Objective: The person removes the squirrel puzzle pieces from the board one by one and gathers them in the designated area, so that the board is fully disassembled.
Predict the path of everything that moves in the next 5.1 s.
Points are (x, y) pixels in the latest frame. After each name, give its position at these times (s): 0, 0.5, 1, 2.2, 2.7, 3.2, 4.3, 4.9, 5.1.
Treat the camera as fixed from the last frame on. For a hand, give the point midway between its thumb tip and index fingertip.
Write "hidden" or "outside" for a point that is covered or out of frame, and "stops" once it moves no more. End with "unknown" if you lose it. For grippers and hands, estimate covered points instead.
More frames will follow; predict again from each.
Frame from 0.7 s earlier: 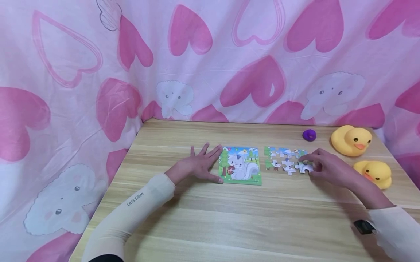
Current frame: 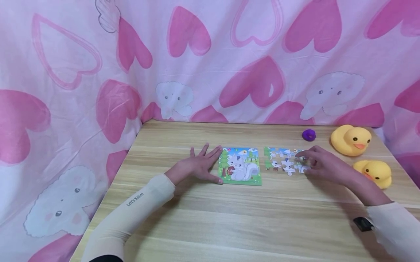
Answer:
puzzle corner piece with brown acorn: (229, 174) (229, 174) (229, 174) (227, 173) (228, 173) (229, 172) (271, 177) (273, 179) (228, 173)
right hand: (302, 167) (277, 169) (253, 172) (230, 173) (230, 175) (230, 173) (274, 179) stops

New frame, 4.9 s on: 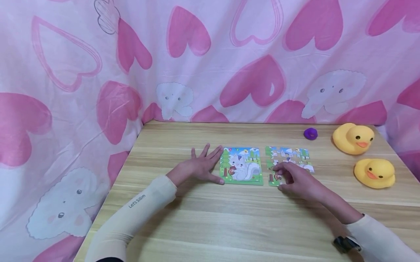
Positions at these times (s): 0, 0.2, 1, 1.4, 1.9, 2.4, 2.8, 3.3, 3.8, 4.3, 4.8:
puzzle corner piece with brown acorn: (275, 179) (229, 173) stops
puzzle piece with white squirrel body: (241, 175) (241, 175) (241, 175) (241, 175) (241, 175) (241, 174) (240, 174) (242, 174) (259, 177) (285, 180) (294, 182)
right hand: (278, 180) (276, 178) (244, 175) (242, 174) (243, 173) (240, 176) (240, 176) (242, 176) (259, 178) (284, 182) (295, 183)

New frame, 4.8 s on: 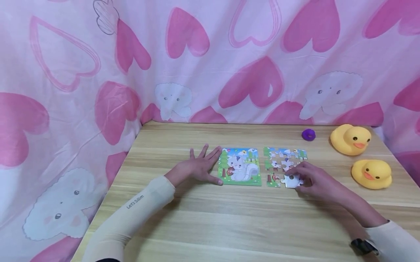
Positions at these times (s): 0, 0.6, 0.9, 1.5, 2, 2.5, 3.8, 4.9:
puzzle corner piece with tail and grass: (253, 176) (253, 176) (253, 176) (253, 176) (253, 176) (252, 175) (252, 172) (306, 179)
right hand: (293, 184) (291, 184) (284, 183) (260, 179) (252, 177) (251, 175) (253, 172) (306, 179)

